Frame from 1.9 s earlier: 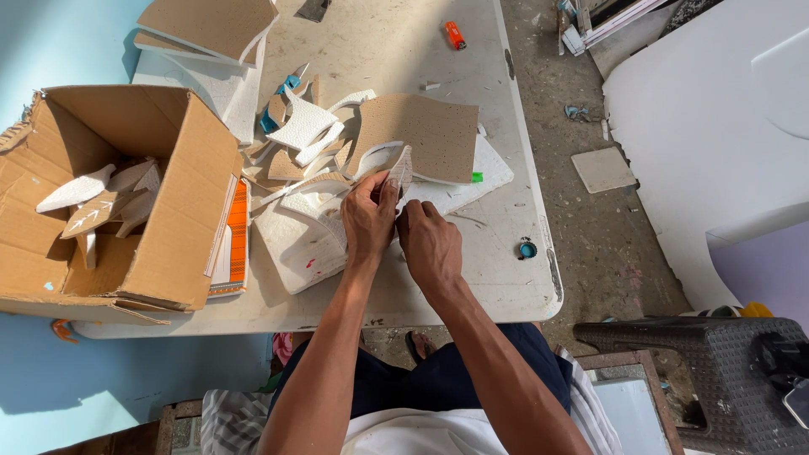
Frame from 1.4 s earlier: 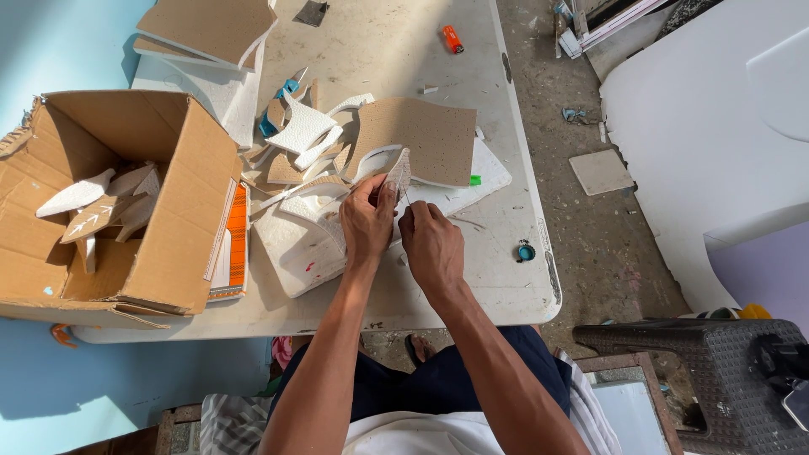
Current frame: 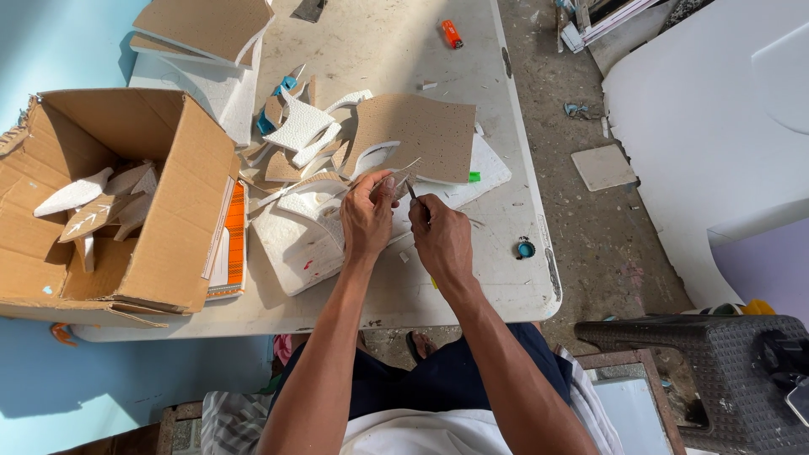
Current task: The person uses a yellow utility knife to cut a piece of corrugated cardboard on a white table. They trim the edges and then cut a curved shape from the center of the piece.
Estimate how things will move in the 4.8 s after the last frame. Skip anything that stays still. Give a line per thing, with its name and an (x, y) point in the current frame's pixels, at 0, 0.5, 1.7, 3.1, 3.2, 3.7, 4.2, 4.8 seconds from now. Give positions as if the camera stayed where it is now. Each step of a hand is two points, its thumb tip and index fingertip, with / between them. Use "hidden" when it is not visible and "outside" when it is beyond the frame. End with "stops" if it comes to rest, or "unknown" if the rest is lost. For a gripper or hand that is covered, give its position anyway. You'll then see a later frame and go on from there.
leaf-shaped brown and white cutout: (392, 187) (393, 188) (396, 177) (396, 178) (394, 178) (399, 186) (380, 164) (393, 171)
yellow utility knife: (418, 206) (419, 209) (408, 206) (415, 208) (424, 204) (453, 191) (447, 205) (438, 208)
left hand: (390, 179)/(394, 177) (390, 178)/(395, 178) (388, 178)/(386, 177) (386, 178)/(385, 180) (382, 177)/(383, 179) (389, 178)/(373, 160) (379, 179)/(370, 153) (390, 180)/(388, 171)
right hand: (420, 209)/(413, 210) (419, 210)/(411, 214) (407, 210)/(409, 218) (416, 210)/(417, 221) (429, 207)/(424, 215) (427, 185)/(431, 185) (428, 195)/(427, 196) (435, 208)/(430, 201)

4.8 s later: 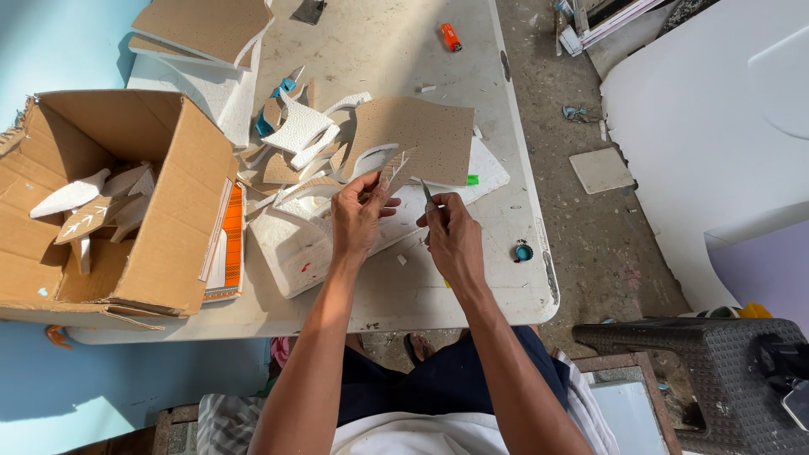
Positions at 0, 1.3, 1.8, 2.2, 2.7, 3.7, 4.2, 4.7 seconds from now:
leaf-shaped brown and white cutout: (391, 173) (388, 201) (389, 206) (391, 208) stops
yellow utility knife: (435, 210) (437, 214) (414, 221) (414, 222) (414, 218) (417, 218) (424, 210) (422, 213)
right hand: (432, 210)/(428, 203) (434, 219)/(434, 198) (419, 224)/(411, 220) (418, 226)/(409, 224) (422, 228)/(413, 227) (424, 230)/(415, 224) (432, 213)/(422, 213) (425, 211)/(417, 211)

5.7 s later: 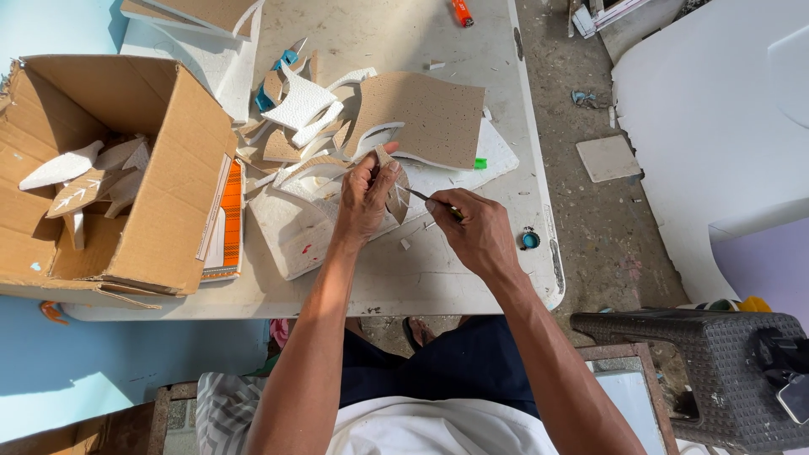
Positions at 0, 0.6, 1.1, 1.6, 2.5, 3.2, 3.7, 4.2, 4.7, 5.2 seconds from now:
leaf-shaped brown and white cutout: (396, 193) (412, 159) (402, 165) stops
yellow utility knife: (436, 203) (464, 150) (452, 171) (423, 190) (416, 186) (416, 188) (415, 188) (417, 188) (423, 186) (412, 188)
left hand: (394, 164)/(397, 147) (399, 164)/(398, 164) (384, 158)/(383, 141) (368, 153)/(373, 156) (380, 156)/(385, 160) stops
right hand: (438, 204)/(427, 199) (436, 148)/(441, 141) (428, 168)/(430, 165) (422, 198)/(420, 188) (416, 191)/(410, 197) (416, 190)/(410, 194) (418, 193)/(412, 200) (422, 197)/(415, 202) (430, 192)/(422, 192) (414, 197)/(414, 198)

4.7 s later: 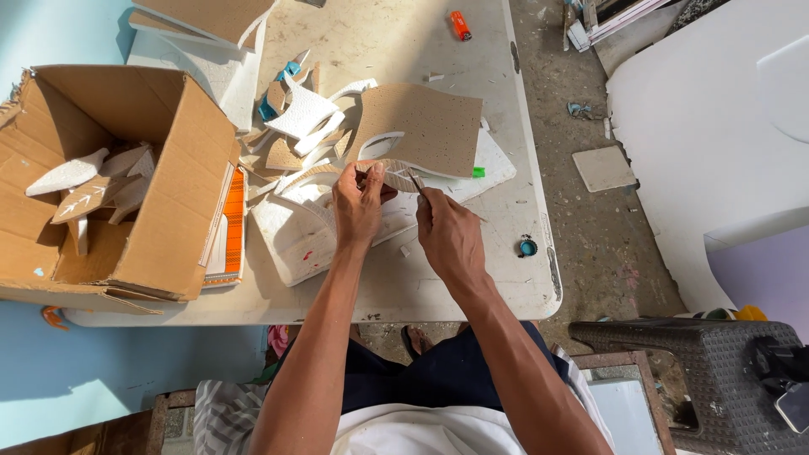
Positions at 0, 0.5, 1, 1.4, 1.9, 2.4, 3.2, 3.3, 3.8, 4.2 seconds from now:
yellow utility knife: (422, 195) (412, 197) (409, 201) (407, 200) (425, 203) (444, 190) (415, 201) stops
right hand: (430, 201)/(422, 200) (414, 206)/(414, 207) (412, 211)/(411, 212) (411, 211)/(412, 214) (429, 211)/(425, 211) (425, 189)/(424, 186) (419, 206)/(411, 205) (420, 204)/(413, 204) (419, 210)/(413, 209) (419, 210)/(413, 209)

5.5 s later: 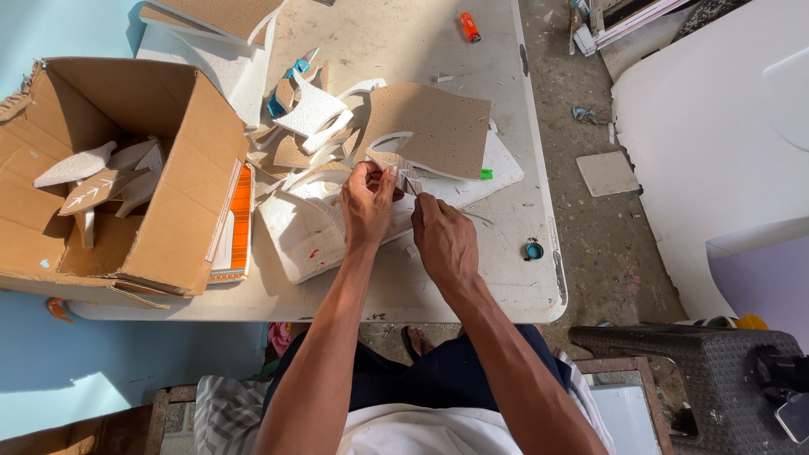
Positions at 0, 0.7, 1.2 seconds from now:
yellow utility knife: (418, 197) (443, 199) (444, 184)
left hand: (392, 167)/(388, 176) (389, 166)/(389, 174) (392, 164)/(382, 159)
right hand: (421, 209)/(420, 211) (450, 206)/(444, 208) (424, 182)/(425, 190)

